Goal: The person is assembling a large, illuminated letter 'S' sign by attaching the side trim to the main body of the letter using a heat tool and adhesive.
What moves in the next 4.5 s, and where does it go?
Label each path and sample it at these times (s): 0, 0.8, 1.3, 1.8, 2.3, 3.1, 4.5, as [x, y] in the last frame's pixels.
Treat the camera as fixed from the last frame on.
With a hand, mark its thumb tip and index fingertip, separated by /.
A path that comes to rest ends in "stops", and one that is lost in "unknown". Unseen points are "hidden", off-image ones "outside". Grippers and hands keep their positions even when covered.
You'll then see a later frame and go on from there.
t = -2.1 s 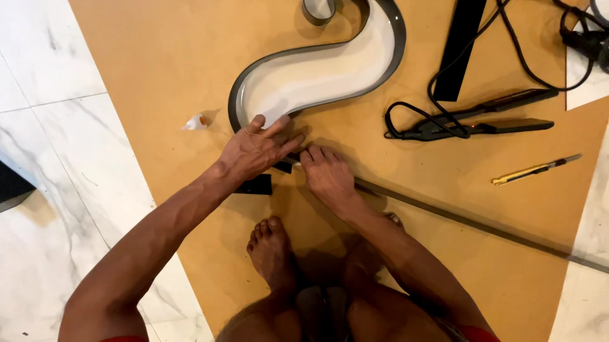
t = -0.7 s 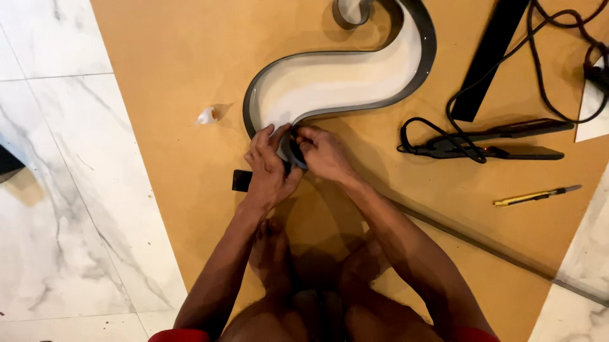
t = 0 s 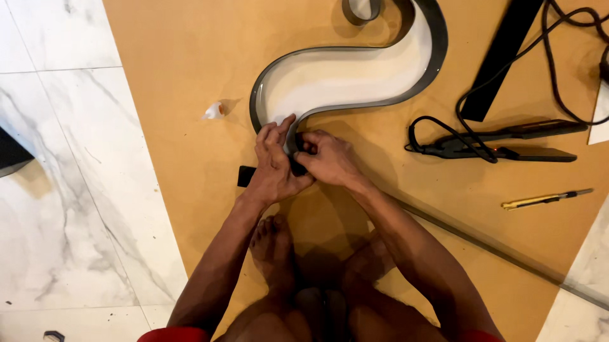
left hand: [310, 170]/[289, 130] [310, 176]/[283, 136] [309, 178]/[280, 135] [296, 145]/[272, 116] [296, 148]/[275, 118] [299, 149]/[285, 126] [304, 172]/[284, 140]
right hand: [295, 154]/[299, 146] [296, 153]/[299, 142] [295, 156]/[300, 144] [297, 157]/[300, 145] [293, 156]/[296, 145] [325, 170]/[317, 155] [301, 150]/[309, 125]

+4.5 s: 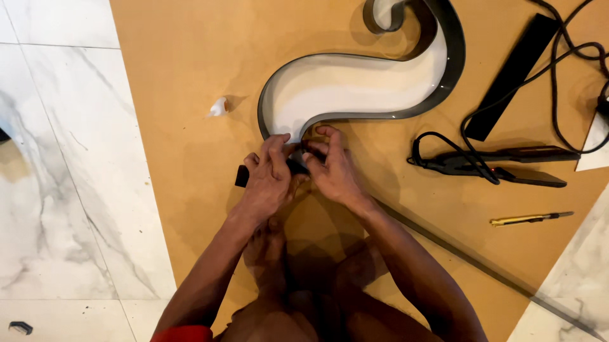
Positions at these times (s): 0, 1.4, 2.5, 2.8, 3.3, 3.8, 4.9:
long dark trim strip: [447, 246] [427, 249] [429, 245] [430, 247] [434, 256] [436, 255] [464, 263]
left hand: [306, 177]/[289, 143] [296, 153]/[273, 131] [299, 145]/[293, 142] [296, 144]/[292, 141] [298, 145]/[292, 140] [299, 144]/[295, 140] [296, 138]/[291, 134]
right hand: [306, 155]/[315, 130] [305, 154]/[313, 135] [307, 160]/[306, 147] [302, 156]/[302, 146] [301, 155]/[300, 150] [301, 151]/[301, 147] [308, 155]/[311, 167]

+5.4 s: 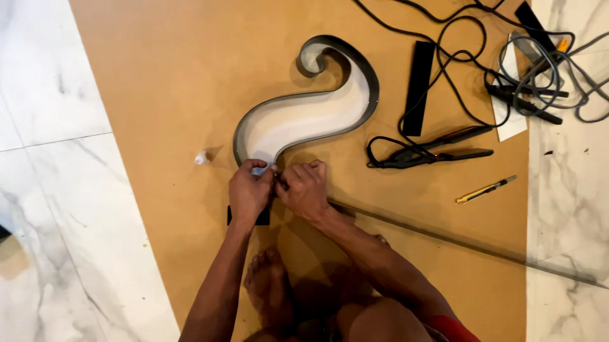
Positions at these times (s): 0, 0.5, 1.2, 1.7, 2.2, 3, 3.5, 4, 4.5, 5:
long dark trim strip: [430, 234] [423, 233] [433, 235] [427, 230] [420, 231] [419, 222] [417, 220] [420, 222] stops
left hand: [274, 167]/[267, 167] [273, 165]/[266, 165] [274, 165]/[266, 165] [275, 167]/[265, 167] [272, 166]/[264, 166] [276, 166]/[270, 166] [276, 168]/[270, 168] [284, 192]/[307, 158] [273, 164]/[295, 158] [279, 162]/[301, 159]
right hand: [279, 181]/[287, 182] [279, 179]/[285, 180] [283, 187]/[286, 185] [287, 192]/[288, 186] [313, 194]/[309, 189] stops

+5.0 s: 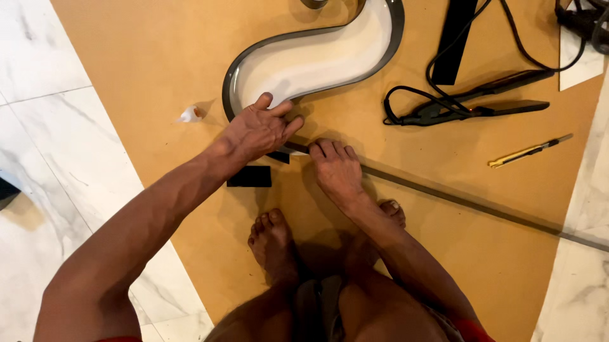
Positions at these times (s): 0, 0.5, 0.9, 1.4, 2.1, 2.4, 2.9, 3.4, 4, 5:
long dark trim strip: [438, 194] [438, 199] [433, 204] [434, 205] [430, 202] [430, 204] [455, 210] [482, 212] [479, 213] [441, 203]
left hand: [276, 119]/[301, 116] [275, 112]/[298, 110] [274, 108]/[295, 107] [275, 107]/[294, 110] [277, 113]/[295, 116] [274, 110]/[287, 111] [295, 130]/[296, 130] [285, 124]/[282, 130] [283, 129]/[283, 130] [248, 160]/[273, 122]

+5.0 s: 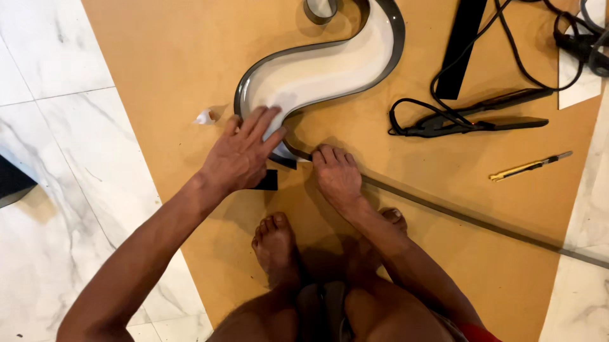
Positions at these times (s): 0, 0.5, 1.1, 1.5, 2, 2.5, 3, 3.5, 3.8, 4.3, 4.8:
black hair straightener: [467, 118] [467, 118] [467, 118] [467, 118] [467, 118] [468, 118] [463, 130] [441, 230] [371, 223] [338, 200] [328, 185]
long dark trim strip: [442, 210] [441, 211] [427, 211] [426, 216] [426, 216] [435, 207] stops
left hand: [258, 163]/[285, 127] [268, 172]/[266, 147] [243, 156]/[235, 153] [257, 151]/[248, 151] [259, 152]/[252, 151] [262, 153]/[253, 147] [260, 153]/[246, 135] [268, 158]/[257, 144] stops
right hand: [317, 159]/[318, 156] [316, 159]/[317, 157] [315, 160]/[316, 156] [313, 160]/[315, 158] [313, 160]/[314, 157] [410, 142]/[407, 124] [447, 148]/[441, 124] [397, 246]/[464, 225] [335, 229]/[376, 206] [303, 188]/[320, 175] [292, 186]/[317, 166]

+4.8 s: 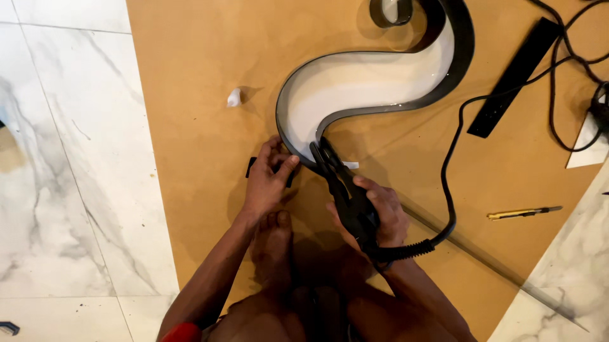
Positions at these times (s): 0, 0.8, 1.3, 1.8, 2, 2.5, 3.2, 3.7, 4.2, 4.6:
long dark trim strip: [452, 243] [452, 243] [447, 250] [450, 253] [451, 249] [451, 248] [455, 258] stops
left hand: [297, 156]/[284, 138] [332, 190]/[348, 164] [291, 151]/[266, 110] [289, 145]/[271, 115] [292, 147]/[271, 119] [296, 148]/[272, 120] [297, 147]/[272, 119] [303, 147]/[257, 114] [327, 141]/[317, 135] [322, 133]/[316, 132]
right hand: [332, 204]/[369, 192] [324, 193]/[355, 178] [320, 192]/[347, 173] [325, 192]/[350, 175] [328, 193]/[352, 176] [327, 200]/[349, 177] [326, 191]/[348, 178] [324, 196]/[348, 182] [325, 194]/[350, 178] [325, 195]/[348, 177]

